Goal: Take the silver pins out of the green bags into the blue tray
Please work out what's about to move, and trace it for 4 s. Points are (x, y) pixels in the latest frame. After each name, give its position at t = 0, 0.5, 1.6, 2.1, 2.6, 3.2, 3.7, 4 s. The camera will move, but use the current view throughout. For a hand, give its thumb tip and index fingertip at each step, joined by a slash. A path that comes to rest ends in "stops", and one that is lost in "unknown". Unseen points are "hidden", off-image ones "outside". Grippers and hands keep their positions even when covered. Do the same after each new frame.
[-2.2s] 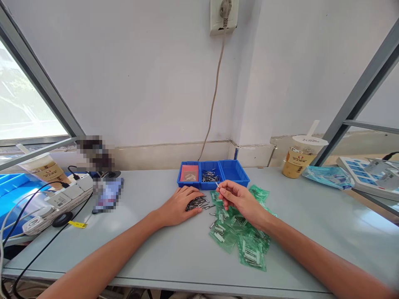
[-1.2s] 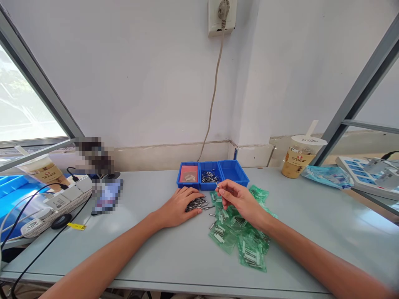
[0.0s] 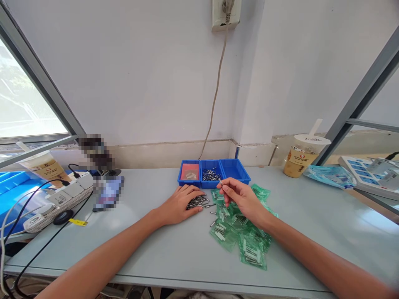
silver pin: (219, 180) (216, 188) (224, 178) hidden hidden hidden hidden hidden
silver pin: hidden hidden hidden hidden (212, 203) (214, 188) (217, 185) (219, 182)
right hand: (222, 185)/(219, 188) (219, 191)/(222, 191) (225, 178)/(230, 189) (214, 205)/(212, 204) (215, 202)/(217, 207) (222, 188)/(216, 193) (222, 186)/(218, 190) (222, 184)/(219, 189)

